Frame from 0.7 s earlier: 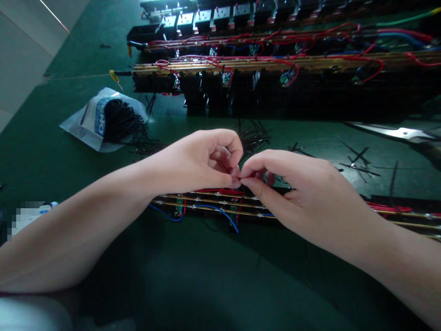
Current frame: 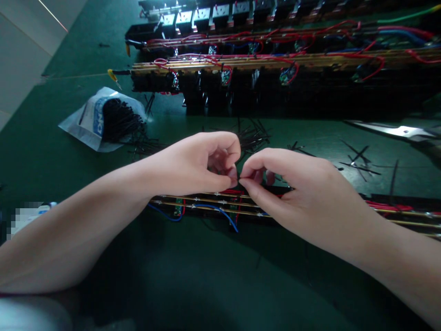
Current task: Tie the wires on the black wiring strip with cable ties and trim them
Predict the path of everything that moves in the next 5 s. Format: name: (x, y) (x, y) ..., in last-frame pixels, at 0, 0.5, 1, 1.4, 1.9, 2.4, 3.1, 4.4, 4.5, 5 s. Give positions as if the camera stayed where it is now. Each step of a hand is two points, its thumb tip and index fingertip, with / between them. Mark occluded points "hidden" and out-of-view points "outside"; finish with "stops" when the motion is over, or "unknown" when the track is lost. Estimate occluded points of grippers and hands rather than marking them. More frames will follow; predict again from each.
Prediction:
left hand: (232, 182)/(228, 171) (230, 186)/(228, 179) (231, 183)/(222, 172) (238, 182)/(232, 172) (232, 183)/(225, 173) (234, 185)/(233, 181) (238, 179)/(237, 179) (233, 175)/(240, 177) (237, 177)/(243, 177) (238, 180)/(237, 182)
right hand: (249, 177)/(244, 185) (252, 175)/(244, 186) (247, 177)/(240, 185) (248, 176)/(241, 184) (250, 172)/(242, 183) (253, 168)/(247, 178) (266, 167)/(250, 175) (269, 173)/(249, 188) (268, 165)/(249, 177) (263, 162)/(248, 175)

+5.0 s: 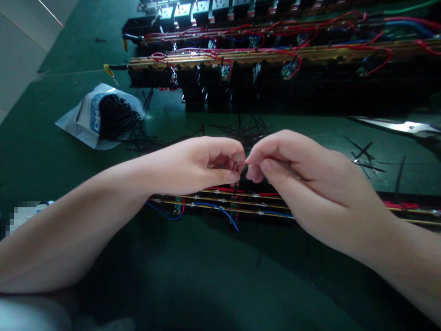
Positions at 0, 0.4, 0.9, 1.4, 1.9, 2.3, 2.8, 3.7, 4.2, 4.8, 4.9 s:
black cable tie: hidden hidden hidden hidden hidden (225, 164) (235, 153) (251, 148) (253, 149) (255, 148) (255, 147)
left hand: (239, 178)/(237, 179) (233, 175)/(240, 174) (246, 161)/(241, 166) (218, 170)/(222, 169) (214, 161)/(220, 163) (214, 160)/(218, 165) (217, 151)/(219, 157) (226, 157)/(225, 162) (232, 162)/(230, 162) (234, 162)/(235, 164) (235, 163)/(236, 165)
right hand: (265, 159)/(249, 172) (263, 162)/(245, 169) (263, 161)/(252, 181) (271, 145)/(271, 177) (278, 141)/(269, 171) (285, 136)/(271, 168) (266, 156)/(255, 164) (264, 140)/(262, 153) (265, 144)/(261, 157) (263, 144)/(260, 158) (264, 145)/(261, 152)

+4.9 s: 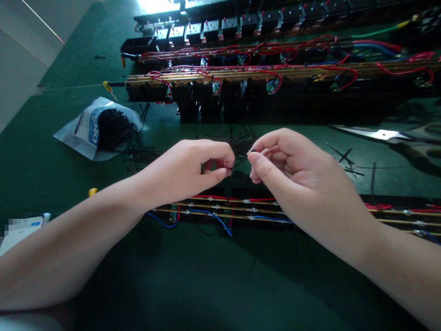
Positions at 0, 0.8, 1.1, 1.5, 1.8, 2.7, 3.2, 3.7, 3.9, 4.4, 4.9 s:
black cable tie: (243, 156) (248, 156) (247, 156) (247, 156) (247, 156) (248, 156) (250, 156) (251, 155) (252, 155) (263, 148) (183, 219)
left hand: (226, 171)/(228, 173) (200, 176)/(192, 182) (186, 219)/(181, 190) (176, 225)/(184, 200) (179, 214)/(183, 192) (222, 236)/(219, 195) (221, 224)/(222, 196) (222, 224)/(222, 190) (222, 221)/(225, 183) (171, 182)/(168, 193) (160, 178)/(169, 188)
right hand: (251, 155)/(249, 161) (253, 154)/(250, 159) (253, 155)/(250, 162) (252, 154)/(251, 161) (252, 155)/(251, 162) (253, 155)/(251, 162) (254, 154)/(252, 160) (254, 154)/(253, 160) (255, 154)/(254, 159) (258, 139)/(260, 143) (188, 224)/(170, 232)

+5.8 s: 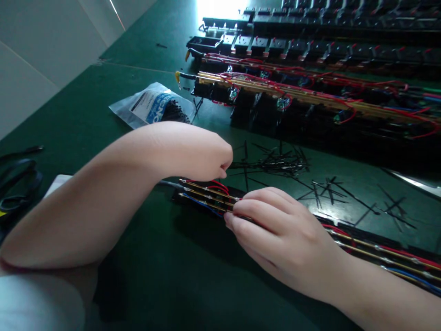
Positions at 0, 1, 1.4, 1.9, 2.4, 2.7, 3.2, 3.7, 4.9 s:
black cable tie: (226, 211) (236, 193) (239, 192) (243, 188) stops
right hand: (233, 223)/(231, 229) (253, 188)/(243, 197) (254, 187)/(246, 194) (258, 189)/(249, 195) (257, 189)/(249, 197) (258, 189)/(250, 198) (256, 189)/(246, 197) (255, 188)/(244, 191) (254, 194)/(246, 197)

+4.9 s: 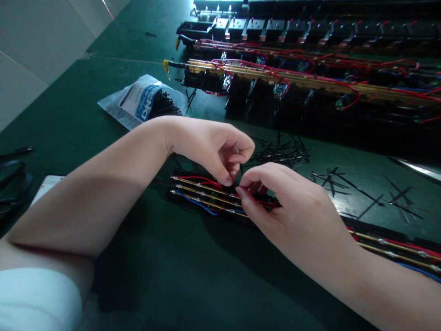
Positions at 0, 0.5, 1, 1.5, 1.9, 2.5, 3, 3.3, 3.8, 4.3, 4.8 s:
black cable tie: (236, 183) (237, 183) (239, 186) (237, 186) (236, 186) (234, 185) (233, 184) (229, 184) (225, 182) (227, 181) (230, 177)
left hand: (229, 187)/(229, 162) (231, 188)/(231, 161) (236, 190)/(238, 175) (235, 190)/(234, 179) (233, 189)/(229, 175) (224, 191)/(232, 186) (222, 192)/(229, 188) (221, 191)/(228, 191) (217, 190)/(216, 188) (226, 192)/(225, 187) (229, 193)/(225, 184)

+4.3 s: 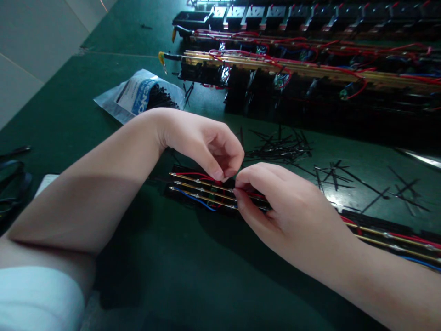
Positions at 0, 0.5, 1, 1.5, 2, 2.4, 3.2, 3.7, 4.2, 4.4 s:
black cable tie: (227, 177) (230, 172) (228, 166) (227, 166) (229, 165) (224, 169) (216, 164) (217, 177) hidden hidden
left hand: (225, 187)/(225, 182) (229, 188)/(225, 179) (258, 157)/(229, 174) (232, 171)/(228, 172) (231, 170)/(226, 172) (217, 176)/(219, 179) (220, 168)/(219, 169) (217, 181)/(223, 176) (207, 180)/(213, 179) (209, 190)/(221, 186)

